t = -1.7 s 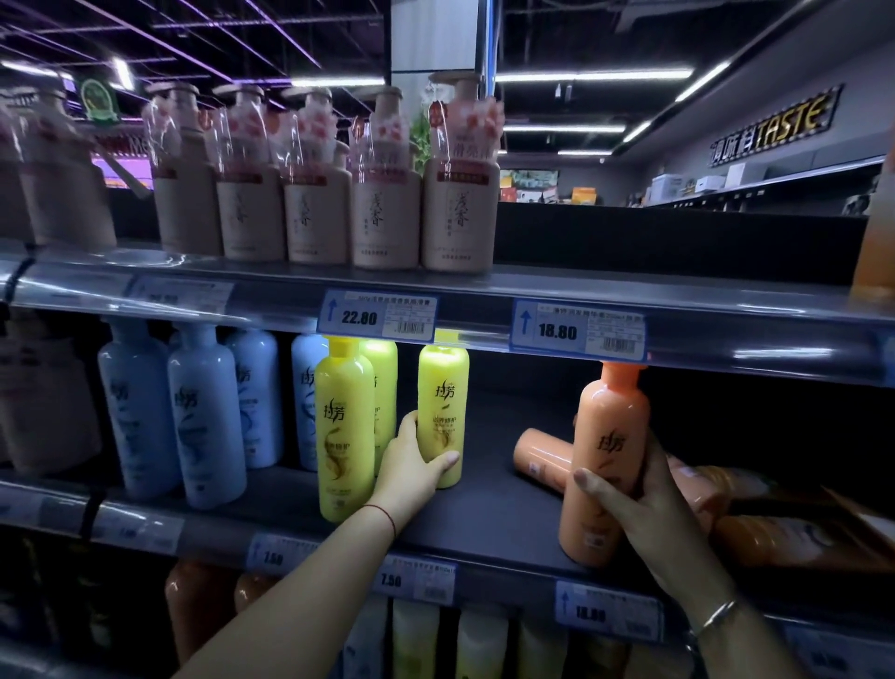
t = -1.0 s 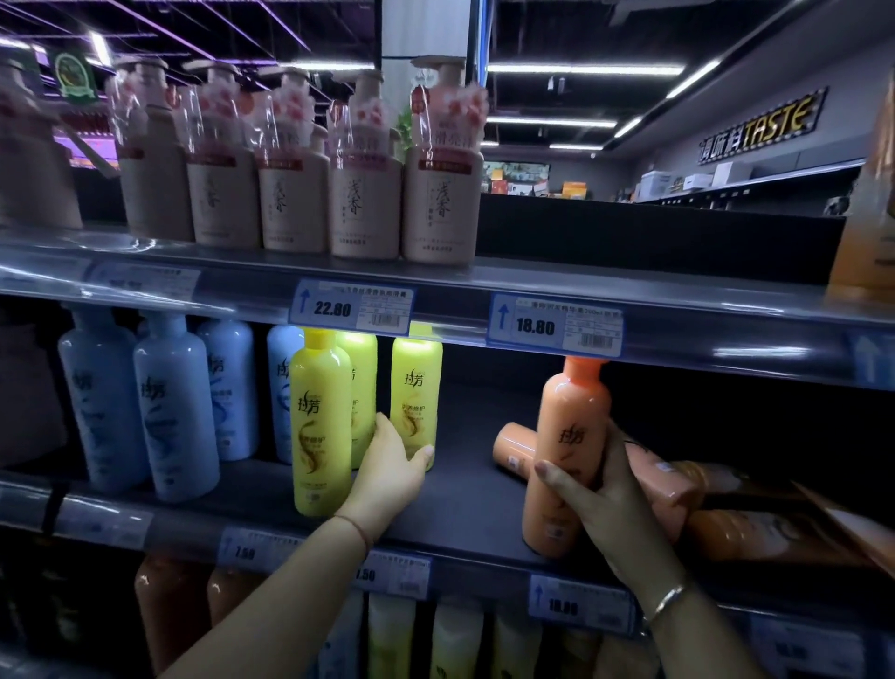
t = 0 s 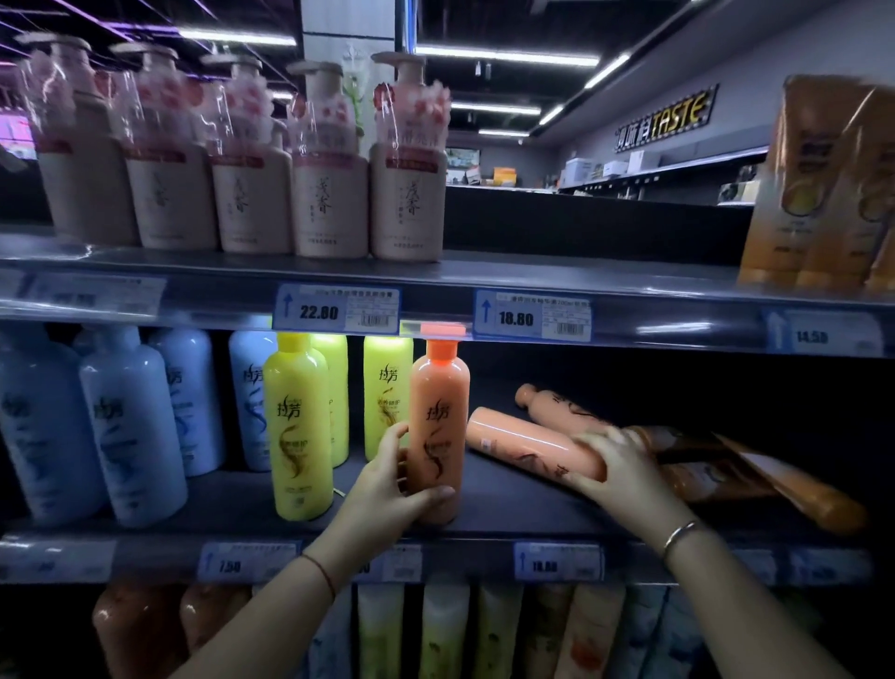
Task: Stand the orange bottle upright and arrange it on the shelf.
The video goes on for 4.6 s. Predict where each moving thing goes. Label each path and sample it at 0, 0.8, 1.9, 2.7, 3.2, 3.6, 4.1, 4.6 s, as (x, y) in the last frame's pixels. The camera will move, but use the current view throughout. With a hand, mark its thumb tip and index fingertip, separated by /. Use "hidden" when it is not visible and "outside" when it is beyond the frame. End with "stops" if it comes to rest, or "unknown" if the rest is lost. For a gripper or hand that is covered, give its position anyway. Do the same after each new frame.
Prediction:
orange shampoo bottle: (538, 449) (548, 455) (535, 394) (511, 401) (510, 400) (504, 395) (477, 386) (494, 401)
orange shampoo bottle: (566, 416) (566, 416) (576, 428) (564, 442) (568, 417) (576, 417) stops
left hand: (451, 493)/(422, 422) (501, 508)/(502, 462) (540, 439)/(522, 400) (533, 457)/(484, 403) (532, 455)/(486, 406) (526, 448)/(482, 403) (497, 429)/(445, 405) (485, 495)/(464, 458)
right hand: (565, 481)/(570, 440) (614, 501)/(625, 459) (587, 425)/(599, 438) (563, 451)/(582, 442) (564, 446)/(580, 432) (570, 456)/(585, 434) (566, 466)/(583, 440) (559, 471)/(581, 433)

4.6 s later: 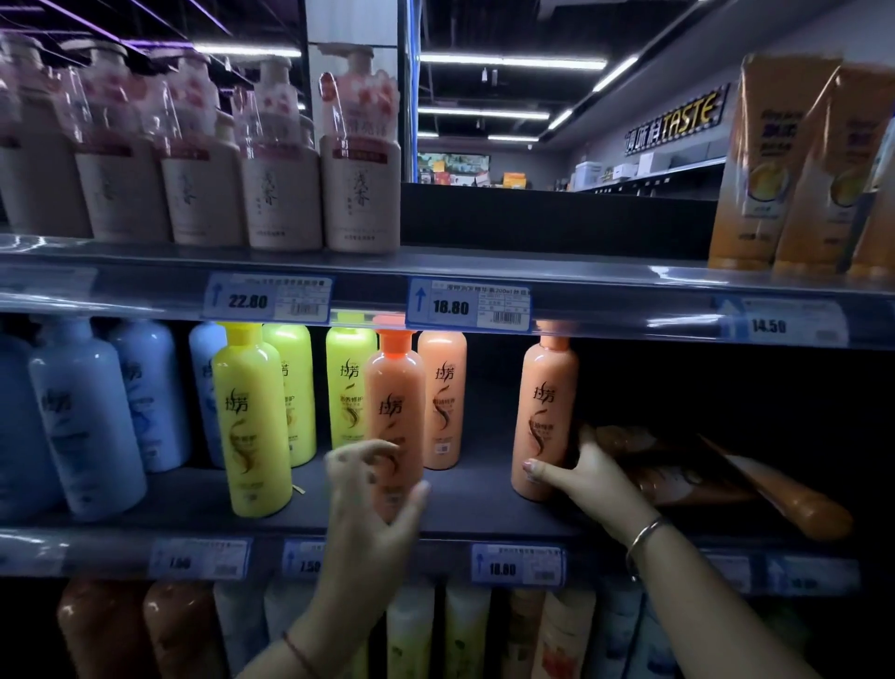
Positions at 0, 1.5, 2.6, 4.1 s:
orange shampoo bottle: (442, 395) (435, 384) (390, 349) (436, 383)
orange shampoo bottle: (544, 413) (545, 411) (545, 411) (478, 405)
left hand: (431, 491)/(405, 452) (393, 500)/(393, 439) (403, 495)/(384, 415) (389, 526)/(392, 506)
right hand: (524, 470)/(551, 432) (410, 453)/(431, 411) (420, 453)/(432, 408) (468, 461)/(501, 400)

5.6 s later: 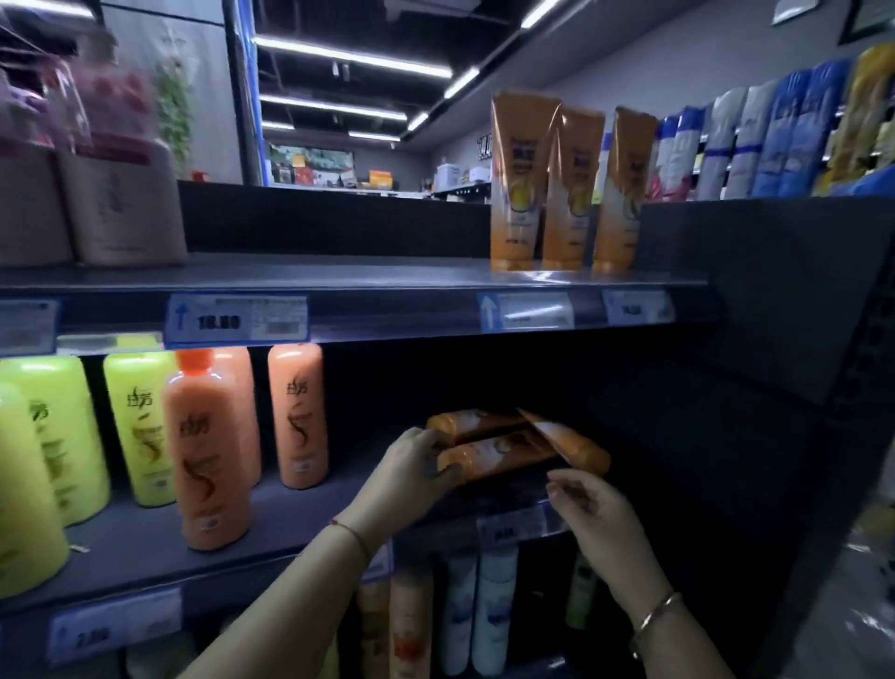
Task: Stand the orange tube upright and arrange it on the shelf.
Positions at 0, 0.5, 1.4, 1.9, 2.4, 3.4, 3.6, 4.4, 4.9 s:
orange conditioner tube: (495, 454) (501, 452) (521, 416) (537, 410) (482, 411) (427, 423) stops
orange conditioner tube: (473, 423) (473, 423) (462, 423) (467, 425) (403, 413) (359, 429) stops
left hand: (460, 467)/(453, 442) (472, 465)/(462, 463) (438, 412)/(432, 411) (459, 430)/(454, 435) (393, 456)/(377, 447) (384, 498)/(360, 455) (379, 495)/(334, 431) (613, 427)/(590, 445) (584, 439)/(563, 461)
right hand: (549, 489)/(542, 479) (524, 476)/(518, 469) (504, 454)/(509, 437) (529, 452)/(532, 432) (474, 457)/(484, 430) (426, 485)/(437, 432) (443, 484)/(452, 428) (647, 480)/(644, 469) (631, 476)/(631, 465)

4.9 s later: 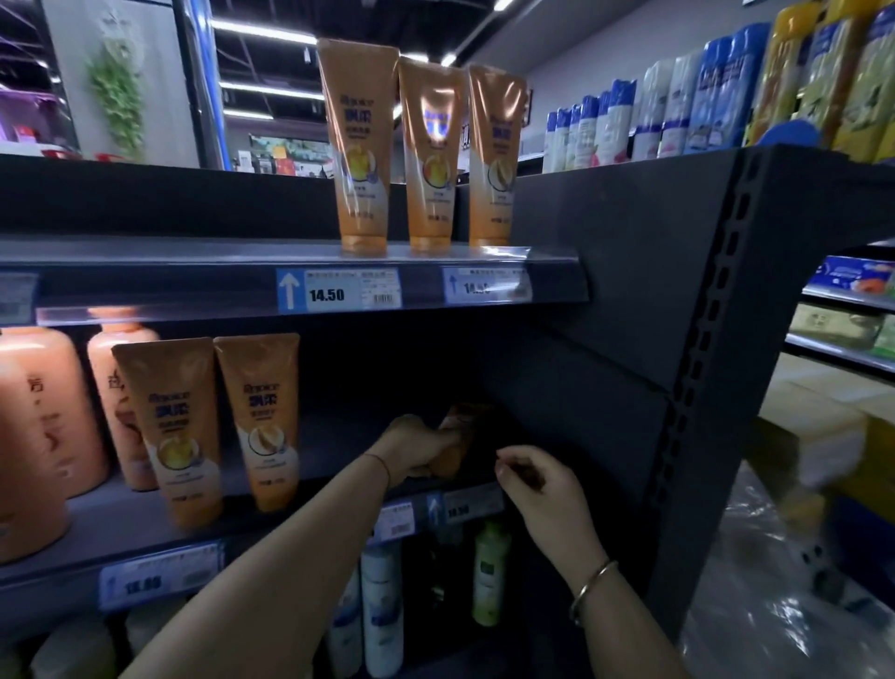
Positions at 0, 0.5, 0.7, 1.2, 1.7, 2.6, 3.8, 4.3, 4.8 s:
orange conditioner tube: (454, 437) (418, 398) (370, 402) (326, 412) (340, 409) (341, 409) (252, 427) stops
left hand: (462, 431)/(443, 454) (409, 472)/(394, 440) (362, 504)/(347, 453) (167, 544)/(164, 517) (187, 494)/(164, 432) (153, 514)/(120, 442) outside outside outside
right hand: (498, 469)/(493, 457) (408, 437)/(414, 429) (363, 446)/(380, 426) (331, 460)/(356, 418) (341, 462)/(366, 414) (350, 454)/(377, 419) outside/(48, 446) outside/(35, 453) outside/(43, 448)

